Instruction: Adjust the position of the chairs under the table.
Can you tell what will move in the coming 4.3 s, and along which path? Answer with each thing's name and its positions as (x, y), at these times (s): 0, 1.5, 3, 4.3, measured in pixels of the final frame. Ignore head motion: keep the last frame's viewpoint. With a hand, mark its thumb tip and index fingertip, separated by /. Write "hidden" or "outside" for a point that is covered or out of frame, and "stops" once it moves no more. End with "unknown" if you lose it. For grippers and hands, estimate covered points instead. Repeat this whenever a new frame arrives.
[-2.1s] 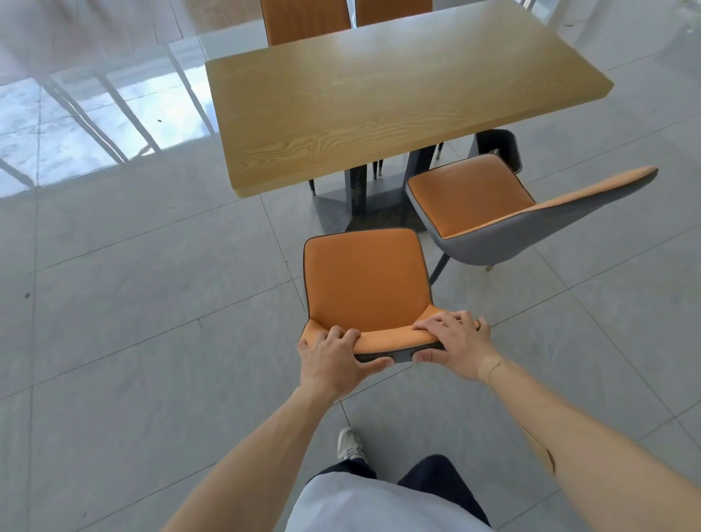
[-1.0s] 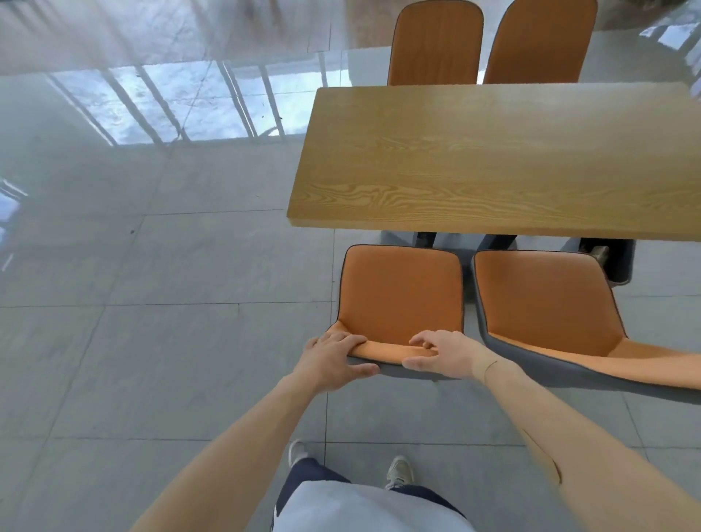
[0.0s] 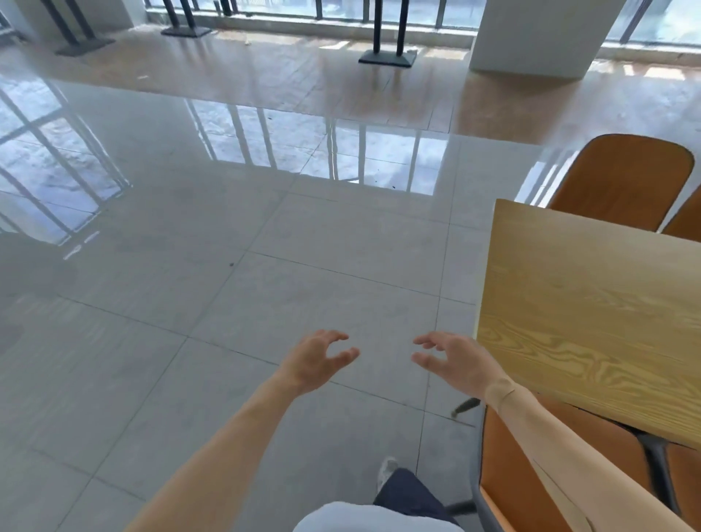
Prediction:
orange chair with grey back: (622, 182) (622, 182) (622, 182) (628, 199)
left hand: (355, 346)/(347, 333) (457, 94)/(455, 100) (676, 103)/(681, 119) (659, 134)/(656, 158)
right hand: (413, 350)/(413, 337) (484, 107)/(487, 111) (658, 116)/(664, 129) (646, 134)/(629, 151)

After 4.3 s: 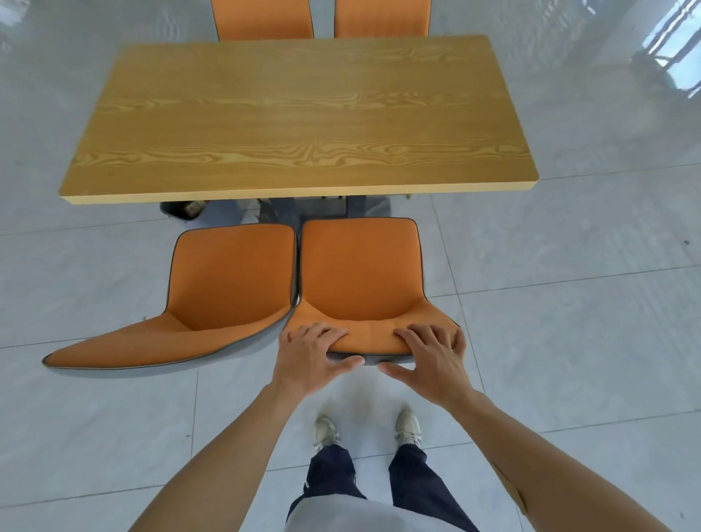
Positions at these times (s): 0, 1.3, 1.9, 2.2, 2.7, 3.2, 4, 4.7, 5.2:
orange chair with grey back: (364, 285) (364, 286) (367, 285) (366, 282) (379, 280) stops
orange chair with grey back: (219, 296) (219, 296) (219, 296) (219, 296) (219, 296) (219, 296) (203, 294) (186, 300) (175, 302)
left hand: (362, 357)/(347, 333) (367, 357)/(347, 334) (375, 361)/(353, 333) (363, 361)/(341, 334) (177, 380)/(173, 353) (127, 358)/(130, 341) (106, 371)/(121, 343) (112, 377)/(122, 357) (109, 377)/(126, 353)
right hand: (381, 365)/(396, 334) (389, 360)/(398, 336) (401, 364)/(404, 339) (388, 361)/(394, 338) (222, 368)/(232, 342) (174, 360)/(189, 331) (148, 371)/(187, 344) (151, 376)/(195, 354) (155, 375)/(195, 356)

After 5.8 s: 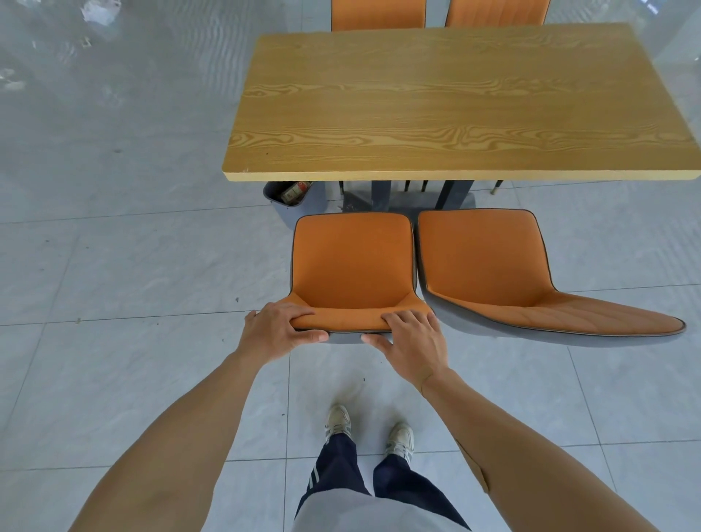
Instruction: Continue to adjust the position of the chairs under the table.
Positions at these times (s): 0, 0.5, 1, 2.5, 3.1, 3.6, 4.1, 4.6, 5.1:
left hand: (330, 328)/(319, 311) (305, 328)/(297, 316) (72, 288)/(83, 280) outside/(29, 4) outside outside outside outside outside
right hand: (367, 334)/(386, 322) (337, 330)/(353, 319) (121, 272)/(146, 255) outside outside outside outside outside outside

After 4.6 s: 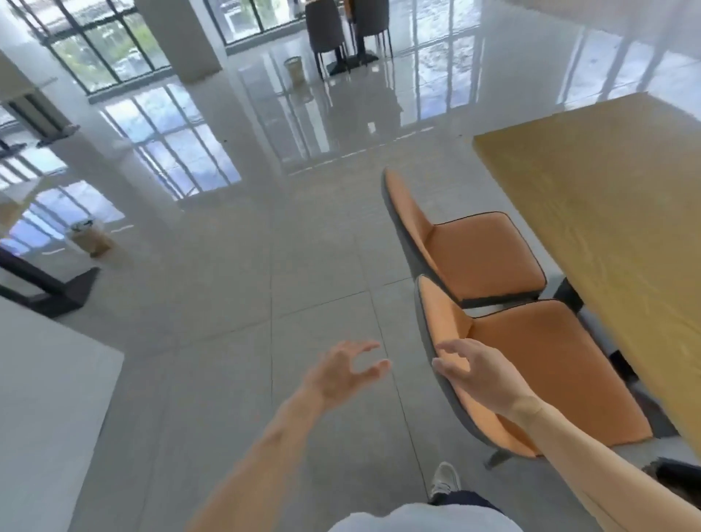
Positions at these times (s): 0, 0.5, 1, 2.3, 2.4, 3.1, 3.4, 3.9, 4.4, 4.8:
orange chair with grey back: (537, 367) (537, 367) (503, 346) (519, 364) (518, 367) (524, 379) stops
left hand: (388, 363)/(378, 346) (440, 323)/(447, 305) (423, 317)/(447, 311) (436, 338)/(457, 327) (431, 339)/(451, 329) (438, 344)/(460, 334) (438, 343)/(463, 333) (419, 319)/(438, 305) (377, 236)/(392, 231) (365, 186)/(377, 183)
right hand: (436, 360)/(435, 344) (465, 335)/(476, 327) (431, 352)/(462, 364) (447, 361)/(475, 391) (443, 362)/(468, 393) (451, 371)/(483, 397) (449, 372)/(483, 393) (436, 355)/(459, 361) (386, 261)/(403, 258) (376, 203)/(393, 201)

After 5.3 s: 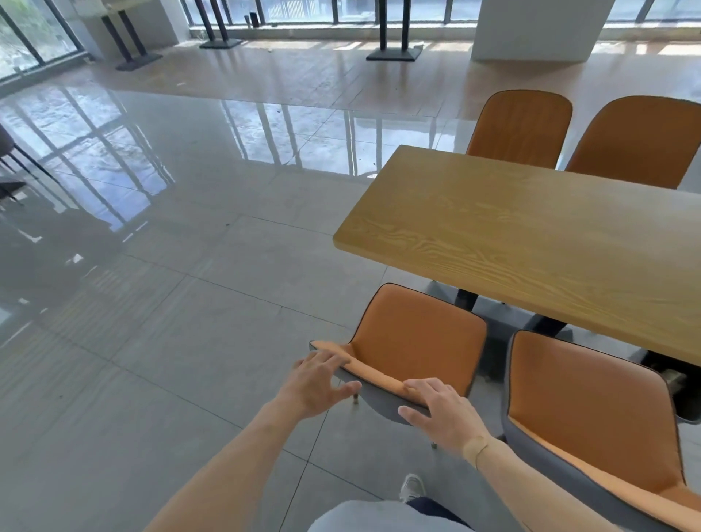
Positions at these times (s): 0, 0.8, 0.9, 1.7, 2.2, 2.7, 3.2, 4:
orange chair with grey back: (411, 346) (407, 353) (406, 353) (412, 377) (421, 385) (430, 377) (435, 369) (435, 367)
left hand: (359, 384)/(350, 361) (354, 374)/(359, 355) (354, 374)/(359, 356) (365, 418)/(366, 397) (382, 432)/(379, 408) (400, 422)/(395, 398) (405, 406)/(399, 387) (405, 409)/(398, 386)
right hand: (399, 407)/(404, 382) (388, 396)/(417, 389) (389, 391)/(419, 386) (402, 444)/(434, 444) (422, 458)/(452, 455) (441, 446)/(468, 436) (445, 429)/(469, 418) (457, 436)/(468, 417)

